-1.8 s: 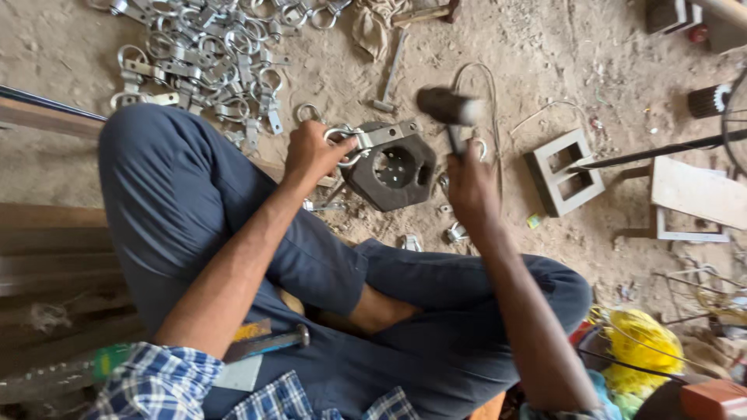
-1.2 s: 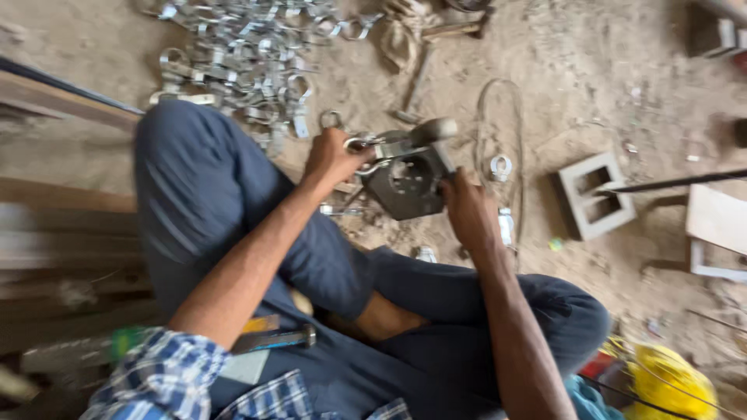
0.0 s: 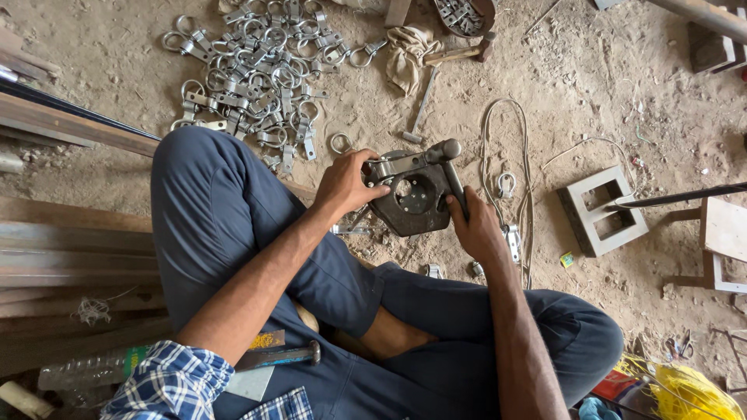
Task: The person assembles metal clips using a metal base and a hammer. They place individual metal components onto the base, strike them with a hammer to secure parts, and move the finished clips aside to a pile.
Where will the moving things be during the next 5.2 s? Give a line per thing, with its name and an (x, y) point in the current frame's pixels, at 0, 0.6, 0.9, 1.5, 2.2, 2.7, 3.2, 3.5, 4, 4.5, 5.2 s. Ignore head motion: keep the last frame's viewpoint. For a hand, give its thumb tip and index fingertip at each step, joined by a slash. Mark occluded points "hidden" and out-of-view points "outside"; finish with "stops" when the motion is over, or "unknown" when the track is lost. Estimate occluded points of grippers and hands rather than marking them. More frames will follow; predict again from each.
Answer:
dark short-handled sledge hammer: (452, 175) (451, 176) (451, 177) (450, 176) (452, 176) (452, 177) (468, 169) (487, 164) (483, 162) (487, 160) (452, 198)
metal strap clip with ring: (389, 168) (389, 169) (389, 169) (388, 168) (389, 168) (389, 169) (395, 165) (395, 167) (401, 185) (398, 189) (398, 197)
left hand: (386, 191)/(375, 160) (387, 191)/(374, 160) (383, 200)/(371, 155) (380, 194)/(373, 156) (379, 193)/(376, 154) (380, 193)/(376, 155) (378, 191)/(380, 156) (376, 187)/(383, 164) (385, 193)/(388, 183) (378, 179)/(371, 195) (380, 182)/(374, 199)
right hand: (451, 199)/(456, 210) (449, 199)/(456, 212) (449, 198)/(456, 211) (449, 199)/(453, 211) (450, 200)/(453, 211) (450, 199)/(453, 211) (472, 192)/(472, 208) (486, 187)/(486, 210) (483, 189)/(487, 196) (489, 189)/(487, 198) (468, 215)/(475, 220)

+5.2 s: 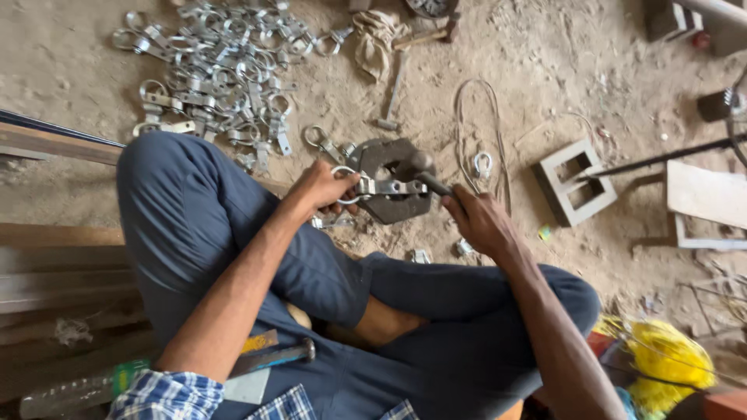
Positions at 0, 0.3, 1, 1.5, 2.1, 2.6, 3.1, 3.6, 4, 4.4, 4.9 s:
dark short-handled sledge hammer: (432, 182) (459, 161) (455, 157) (570, 146) (475, 151) (571, 138) (434, 175) (468, 149) (485, 143) (500, 138) (481, 145)
metal strap clip with ring: (378, 187) (378, 183) (382, 187) (383, 186) (378, 183) (379, 185) (380, 191) (365, 169) (371, 183) (414, 168) (385, 186)
left hand: (358, 174)/(354, 191) (357, 159)/(351, 189) (347, 212)/(354, 179) (348, 205)/(348, 183) (350, 205)/(353, 174) (344, 181)/(346, 193) (349, 185)/(352, 198) (352, 193)/(345, 190) (356, 211)/(355, 203) (395, 199)/(396, 189) (348, 210)/(347, 201)
right hand: (449, 197)/(456, 201) (469, 182)/(474, 194) (468, 179)/(472, 184) (548, 179)/(536, 174) (488, 181)/(493, 179) (561, 172)/(557, 150) (449, 192)/(457, 201) (477, 174)/(479, 193) (491, 171)/(489, 189) (503, 166)/(498, 189) (490, 174)/(488, 186)

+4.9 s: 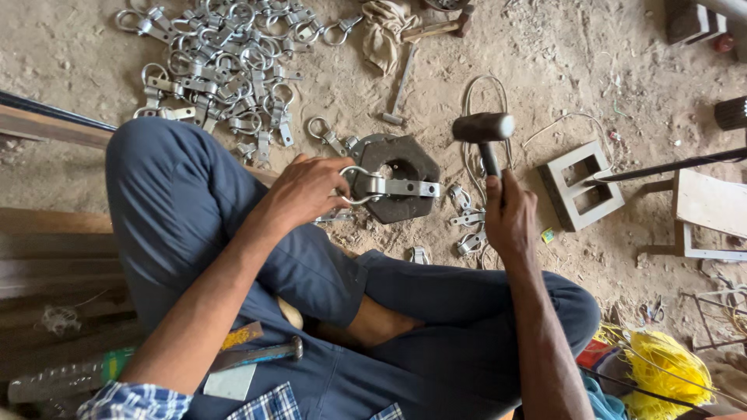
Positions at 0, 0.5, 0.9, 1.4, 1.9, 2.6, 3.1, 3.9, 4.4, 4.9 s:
dark short-handled sledge hammer: (487, 149) (442, 188) (505, 172) (527, 142) (497, 145) (468, 153) (468, 147) (460, 151) (466, 148) (419, 153)
metal strap clip with ring: (385, 186) (383, 185) (386, 183) (385, 182) (386, 184) (383, 189) (378, 171) (383, 181) (368, 166) (359, 162)
left hand: (345, 208)/(345, 198) (342, 207)/(342, 196) (345, 203)/(342, 195) (344, 204)/(339, 196) (346, 214)/(338, 198) (359, 212)/(361, 169) (369, 194)/(348, 153) (357, 209)/(351, 157) (346, 164)/(342, 169) (341, 157)/(342, 163)
right hand: (494, 180)/(491, 191) (446, 197)/(462, 202) (517, 189)/(506, 185) (532, 178)/(533, 166) (503, 174)/(492, 195) (478, 178)/(481, 198) (479, 175)/(484, 191) (473, 179)/(471, 187) (473, 179)/(484, 173) (424, 179)/(435, 178)

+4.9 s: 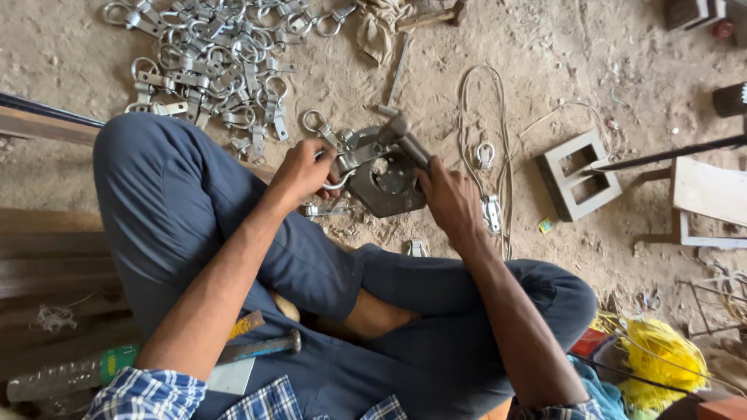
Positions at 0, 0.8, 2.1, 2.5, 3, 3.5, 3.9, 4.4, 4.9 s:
dark short-handled sledge hammer: (413, 149) (417, 196) (426, 195) stops
metal strap clip with ring: (354, 160) (364, 157) (385, 170) (387, 182) (385, 171) stops
left hand: (335, 155)/(337, 161) (355, 173)/(331, 158) (364, 172)/(370, 159) (367, 182)/(378, 170) (374, 179)/(362, 166) (377, 184)/(369, 169) (377, 192)/(372, 175) (377, 183)/(366, 168) (377, 185)/(369, 172)
right hand: (419, 175)/(430, 174) (435, 193)/(434, 192) (410, 191)/(410, 175) (417, 205)/(413, 191) (419, 176)/(419, 167) (416, 184)/(421, 174) (418, 184)/(422, 181) (424, 177)/(433, 174) (424, 178)/(425, 168)

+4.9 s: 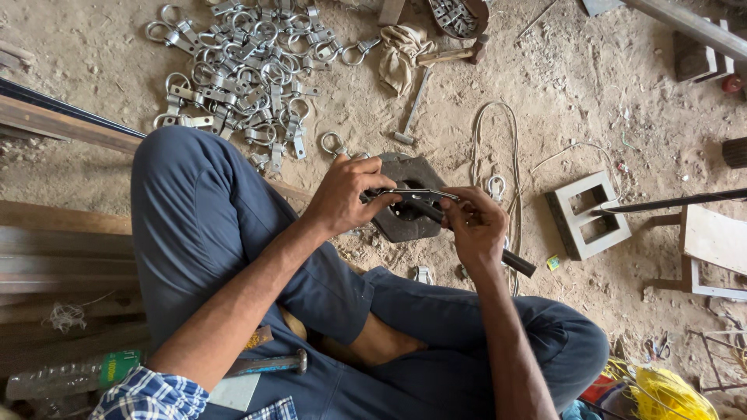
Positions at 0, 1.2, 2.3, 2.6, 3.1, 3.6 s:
metal strap clip with ring: (405, 191) (404, 197) (408, 199) (406, 204) (397, 192) (344, 150)
small flat metal piece: hidden hidden hidden hidden (442, 194) (463, 195)
left hand: (398, 204)/(391, 190) (402, 208)/(386, 203) (402, 211)/(389, 202) (402, 210)/(392, 205) (395, 194)/(385, 192) (349, 140)/(348, 150)
right hand: (445, 201)/(446, 191) (447, 196)/(446, 195) (446, 199)/(442, 199) (444, 200)/(442, 197) (439, 199)/(442, 199) (460, 204)/(457, 193)

